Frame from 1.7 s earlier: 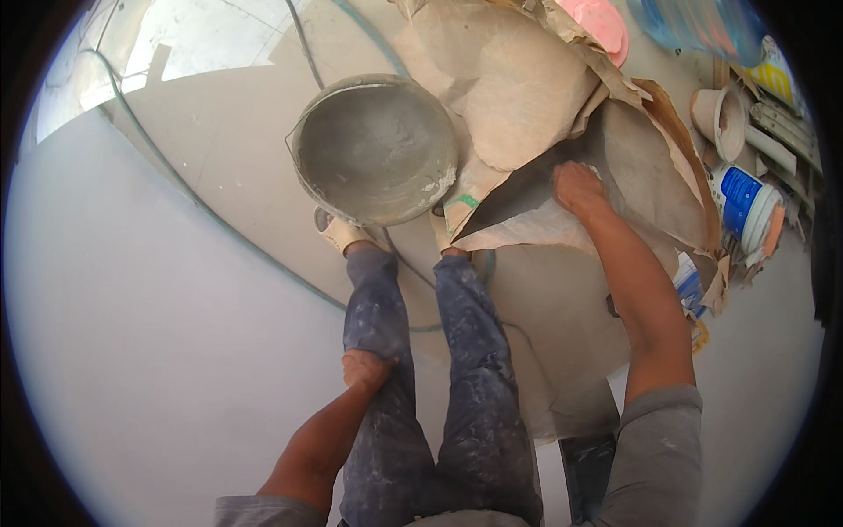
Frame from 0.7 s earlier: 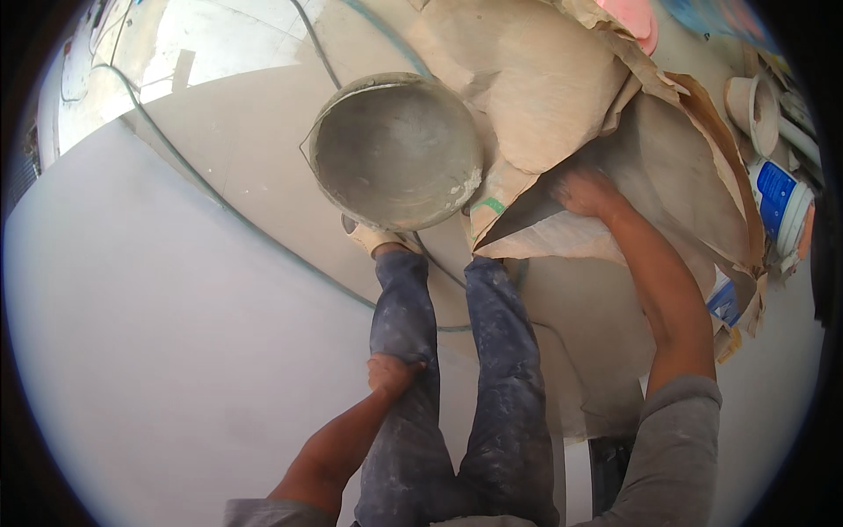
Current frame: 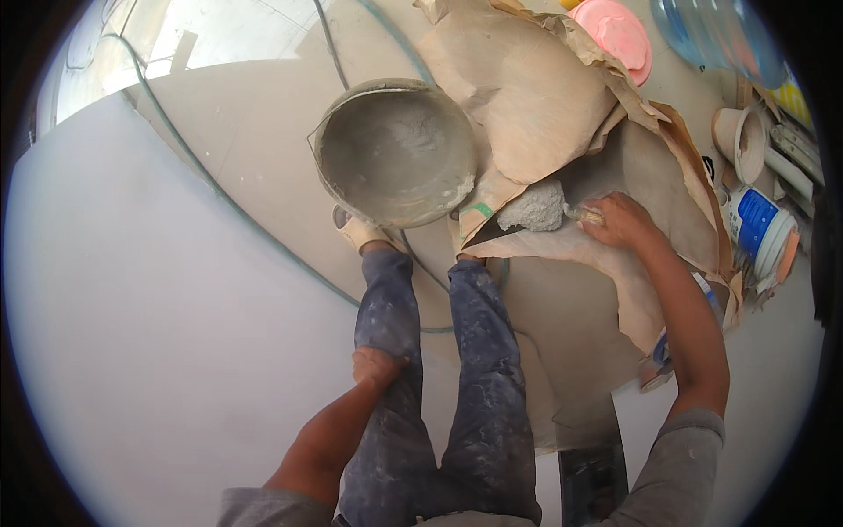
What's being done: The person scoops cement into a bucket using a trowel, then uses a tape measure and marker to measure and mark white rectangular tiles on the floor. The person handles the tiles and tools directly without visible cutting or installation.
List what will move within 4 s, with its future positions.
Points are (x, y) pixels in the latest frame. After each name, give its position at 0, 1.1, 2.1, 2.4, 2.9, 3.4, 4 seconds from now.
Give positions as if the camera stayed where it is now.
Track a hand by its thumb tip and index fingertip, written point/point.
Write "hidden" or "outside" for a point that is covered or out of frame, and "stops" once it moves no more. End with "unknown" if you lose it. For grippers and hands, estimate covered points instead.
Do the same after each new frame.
wooden-handled trowel: (551, 208) (422, 152) (390, 165) (409, 154) (400, 184) (618, 195) (591, 171)
left hand: (405, 359)/(361, 354) (415, 354)/(374, 354) (406, 357)/(365, 345) (401, 355)/(364, 339) (395, 353)/(358, 334) (398, 359)/(355, 345) (398, 362)/(353, 351)
right hand: (583, 225)/(586, 206) (443, 172)/(465, 157) (395, 180)/(400, 187) (402, 177)/(399, 191) (410, 230)/(430, 219) (612, 232)/(616, 225) (586, 190)/(584, 192)

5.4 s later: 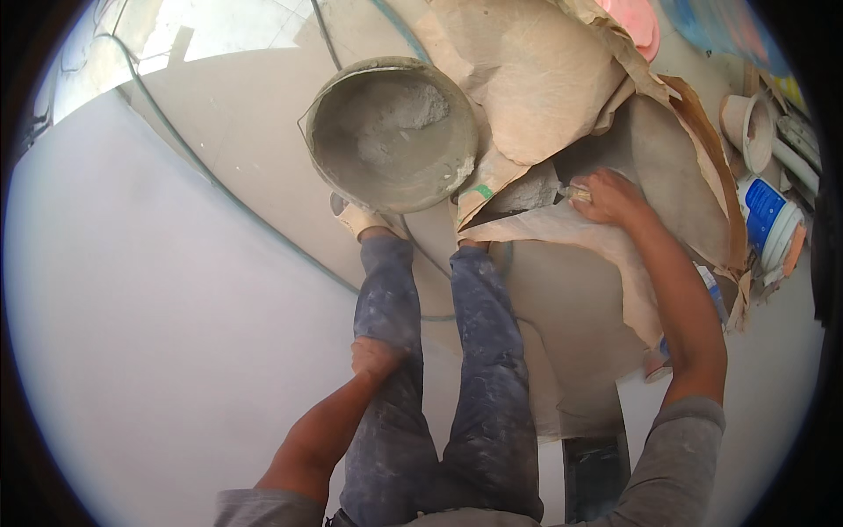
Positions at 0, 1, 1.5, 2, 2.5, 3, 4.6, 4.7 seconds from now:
wooden-handled trowel: (543, 191) (512, 166) (437, 138) (404, 135) (433, 144) (434, 149) (548, 179) (550, 181)
left hand: (406, 350)/(360, 345) (417, 344)/(372, 341) (423, 345)/(377, 342) (424, 343)/(383, 344) (420, 344)/(385, 344) (421, 347)/(380, 343) (405, 353)/(368, 344) (405, 354)/(368, 344)
right hand: (575, 204)/(575, 184) (566, 197)/(571, 167) (465, 144)/(472, 125) (422, 149)/(443, 138) (448, 170)/(454, 155) (444, 179)/(460, 170) (549, 190)/(561, 182) (552, 191)/(564, 182)

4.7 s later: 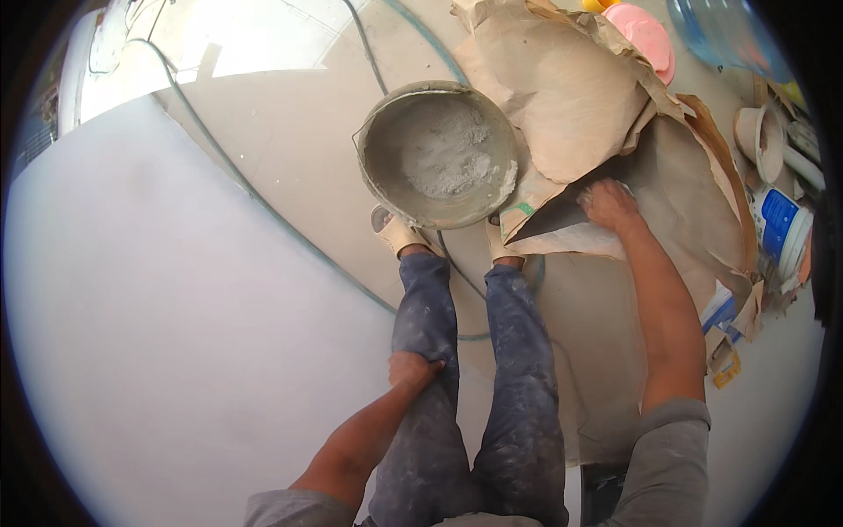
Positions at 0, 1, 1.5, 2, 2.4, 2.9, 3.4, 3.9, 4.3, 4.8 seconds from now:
wooden-handled trowel: (581, 196) (562, 192) (485, 150) (474, 154) (471, 123) (446, 155) (468, 169) (537, 166) (495, 152) (559, 259)
left hand: (439, 366)/(402, 356) (450, 359)/(411, 356) (458, 360)/(419, 357) (458, 359)/(420, 358) (456, 359)/(416, 358) (455, 358)/(415, 358) (450, 357)/(414, 360) (449, 360)/(411, 357) (443, 358)/(414, 351) (369, 166)/(338, 162)
right hand: (584, 206)/(594, 198) (609, 230)/(617, 205) (517, 159)/(521, 144) (510, 174)/(517, 159) (498, 160)/(504, 142) (467, 191)/(474, 174) (459, 235)/(480, 214) (466, 198)/(481, 203) (452, 191)/(467, 197) (536, 313)/(551, 313)

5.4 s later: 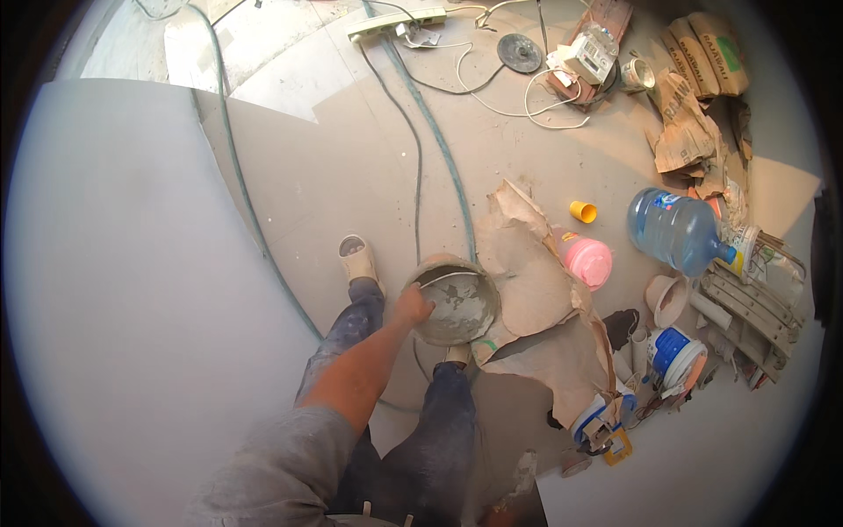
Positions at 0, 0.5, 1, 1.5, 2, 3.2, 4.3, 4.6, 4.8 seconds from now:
wooden-handled trowel: (520, 481) (543, 425) (575, 275) outside outside hidden hidden hidden hidden
cement bucket with wire handle: (453, 302) (402, 272) (187, 138) (172, 100) (190, 99) outside hidden hidden hidden
left hand: (430, 302)/(413, 286) (413, 280)/(399, 288) (188, 141)/(197, 158) (134, 141)/(147, 134) (146, 142)/(162, 130) outside unknown
right hand: (481, 509)/(488, 502) (506, 428)/(510, 423) (556, 238)/(557, 241) outside outside unknown

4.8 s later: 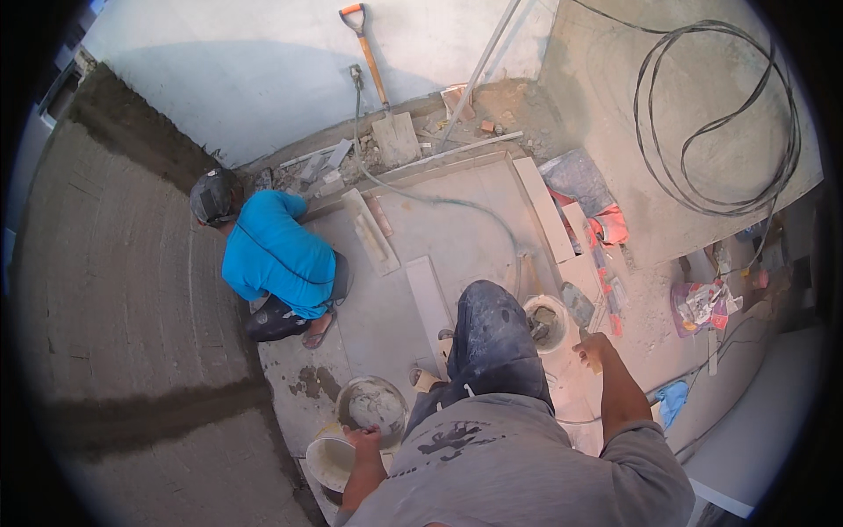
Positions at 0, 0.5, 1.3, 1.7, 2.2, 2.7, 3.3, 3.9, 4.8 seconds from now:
wooden-handled trowel: (580, 316) (569, 338) (518, 266) (514, 268) (519, 234) stops
cement bucket with wire handle: (371, 412) (402, 273) (473, 216) stops
left hand: (341, 427)/(358, 428) (373, 281)/(381, 293) (444, 222)/(441, 230) (390, 285)/(380, 287) (413, 366)/(410, 371) (395, 359)/(395, 366) (357, 266)/(359, 261) (374, 278)/(369, 274) (475, 413)/(471, 401)
right hand: (573, 350)/(579, 350) (557, 372)/(562, 376) (506, 300)/(510, 307) (500, 292)/(504, 304) (510, 248)/(515, 259) (480, 297)/(486, 305) (392, 369)/(389, 370) (341, 426)/(342, 423) (361, 489)/(356, 482)

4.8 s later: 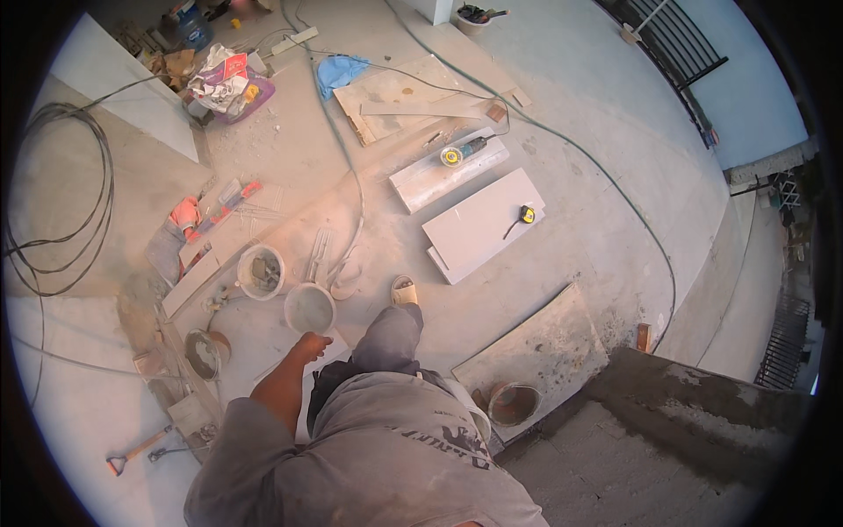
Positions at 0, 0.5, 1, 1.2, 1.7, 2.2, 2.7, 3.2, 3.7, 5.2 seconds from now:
yellow and black tape measure: (527, 213) (527, 213) (527, 213) (515, 221) (438, 328) (401, 324) (409, 281) (404, 273) (372, 285) (277, 450)
black and white marker: (433, 137) (433, 137) (433, 137) (433, 137) (433, 137) (433, 137) (433, 137) (390, 162) (376, 251) (231, 408)
left hand: (332, 337)/(326, 341) (412, 265)/(397, 262) (531, 363)/(518, 364) (526, 355)/(514, 358) (433, 339)/(438, 345) (408, 328)/(413, 336) (423, 294)/(433, 301) (420, 286)/(425, 293) (388, 260)/(401, 269) (262, 426)/(271, 419)
right hand: (471, 415)/(469, 418) (553, 278)/(551, 283) (522, 223)/(536, 217) (512, 234)/(522, 225) (444, 341)/(440, 330) (436, 209)/(439, 205) (440, 149)/(440, 147) (401, 171)/(398, 168) (385, 248)/(392, 249) (222, 397)/(229, 394)

